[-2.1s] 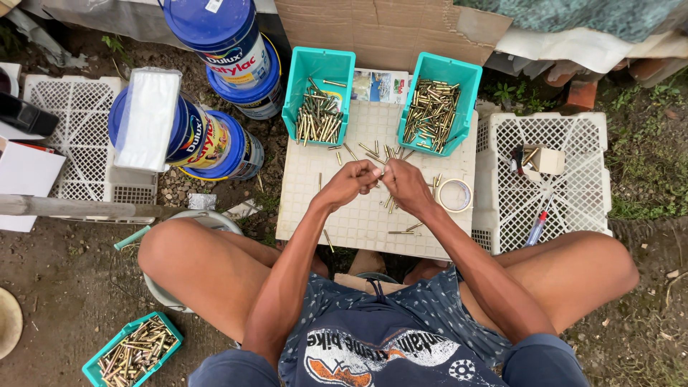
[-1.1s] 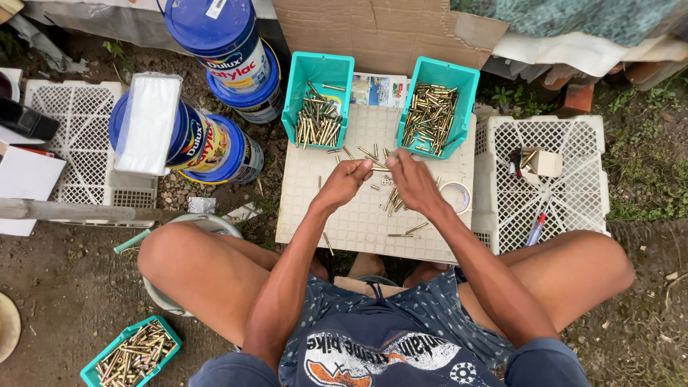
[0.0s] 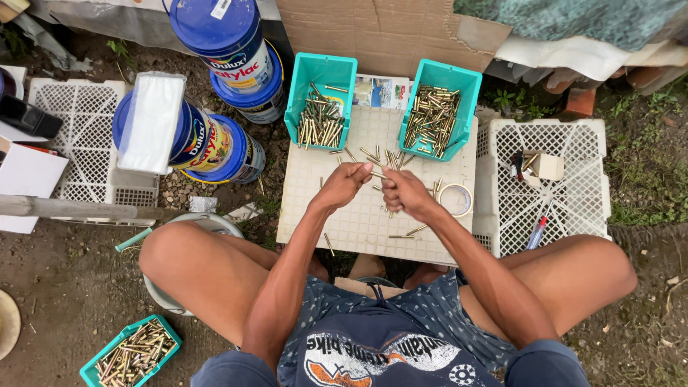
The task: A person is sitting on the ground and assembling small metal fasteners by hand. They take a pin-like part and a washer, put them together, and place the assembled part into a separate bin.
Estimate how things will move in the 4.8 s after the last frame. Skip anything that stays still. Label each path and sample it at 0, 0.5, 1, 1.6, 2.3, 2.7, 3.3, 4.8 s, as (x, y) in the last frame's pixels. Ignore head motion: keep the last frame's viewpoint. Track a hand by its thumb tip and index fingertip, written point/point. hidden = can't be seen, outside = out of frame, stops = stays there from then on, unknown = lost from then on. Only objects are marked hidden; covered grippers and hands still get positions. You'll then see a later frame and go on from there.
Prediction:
brass anchor bolt with sleeve: (378, 175) (379, 169) (379, 171) (379, 173) (379, 167) (383, 165) (382, 173) (325, 155)
left hand: (371, 163)/(365, 181) (371, 158)/(367, 178) (370, 161)/(368, 180) (370, 162)/(367, 181) (370, 159)/(370, 177) (372, 167)/(380, 162) (372, 166)/(366, 185) (329, 160)/(332, 156)
right hand: (383, 166)/(391, 184) (391, 164)/(391, 176) (387, 174)/(393, 175) (388, 164)/(392, 184) (391, 163)/(394, 181) (396, 153)/(401, 174) (394, 169)/(400, 176) (390, 167)/(393, 171)

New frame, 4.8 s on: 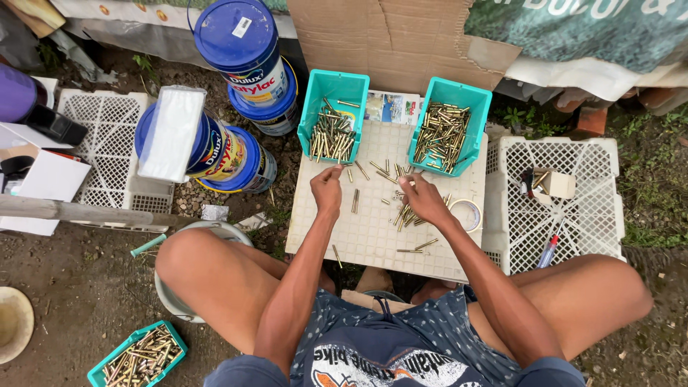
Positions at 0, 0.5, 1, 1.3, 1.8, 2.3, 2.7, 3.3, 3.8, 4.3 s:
threaded metal pin: (356, 201) (356, 201) (356, 201) (356, 201) (358, 191) (377, 185) stops
left hand: (340, 171)/(343, 167) (347, 165)/(342, 160) (360, 205)/(349, 203) (357, 204)/(351, 205) (354, 198)/(353, 199) (374, 194)/(374, 190) stops
right hand: (401, 180)/(403, 184) (402, 202)/(402, 200) (391, 223)/(389, 219) (393, 214)/(391, 210) (422, 184)/(415, 185) (404, 207)/(406, 205) (400, 209)/(406, 203) (424, 186)/(426, 181) (401, 193)/(399, 190) (434, 213)/(431, 208)

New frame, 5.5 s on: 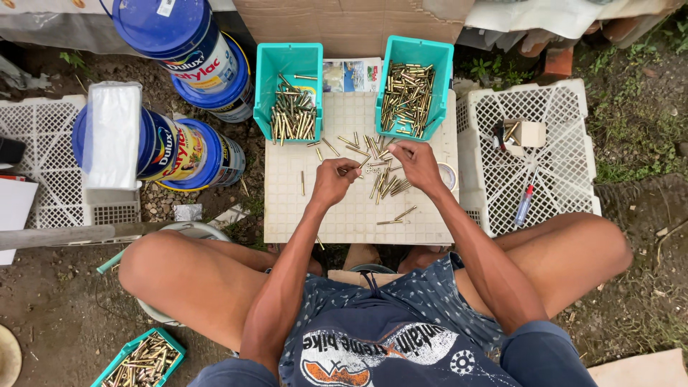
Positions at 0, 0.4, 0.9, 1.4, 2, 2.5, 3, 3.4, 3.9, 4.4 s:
threaded metal pin: (363, 162) (362, 163) (364, 161) (366, 158) (363, 159) (347, 157) (356, 155) (356, 158) stops
brass metal sleeve: (384, 154) (372, 155) (367, 158) (368, 156) (365, 157) (347, 155) (356, 155) (356, 158) stops
right hand: (389, 147)/(388, 153) (379, 145)/(377, 148) (392, 133)/(373, 151) (393, 141)/(385, 146) (368, 146)/(368, 148) (363, 178)/(359, 172) (360, 144)/(365, 136) (356, 159)/(357, 154) (371, 155)/(361, 153) (371, 152)/(362, 149)

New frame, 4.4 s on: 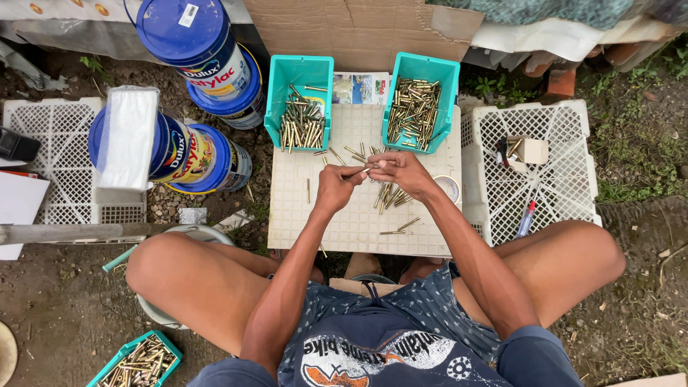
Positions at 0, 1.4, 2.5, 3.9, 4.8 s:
left hand: (365, 175)/(365, 167) (358, 159)/(360, 154) (362, 160)/(364, 161) (361, 166)/(361, 173) (361, 168)/(359, 175)
right hand: (378, 163)/(369, 160) (377, 164)/(379, 151) (373, 159)/(368, 150) (370, 167)/(363, 163) (367, 176)/(361, 162)

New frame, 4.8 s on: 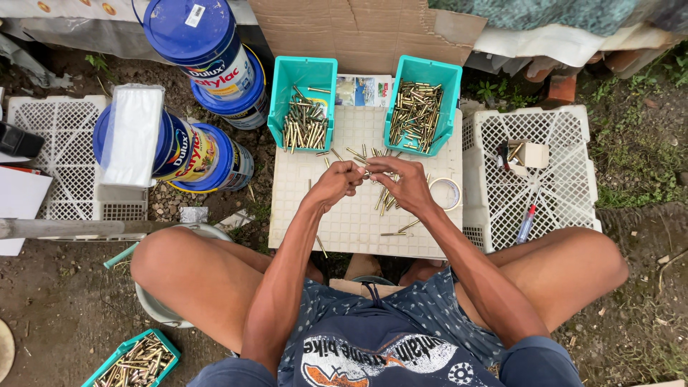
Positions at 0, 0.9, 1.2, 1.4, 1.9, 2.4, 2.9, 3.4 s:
brass metal sleeve: (364, 170) (374, 164) (375, 172) (371, 170) (371, 174) (368, 173) (375, 167) (378, 167)
right hand: (370, 177)/(363, 163) (386, 156)/(383, 169) (375, 178)/(380, 162) (384, 167)/(394, 192) (382, 166)/(390, 185) (378, 175)/(388, 183) (388, 157)/(392, 182) (389, 157)/(391, 181)

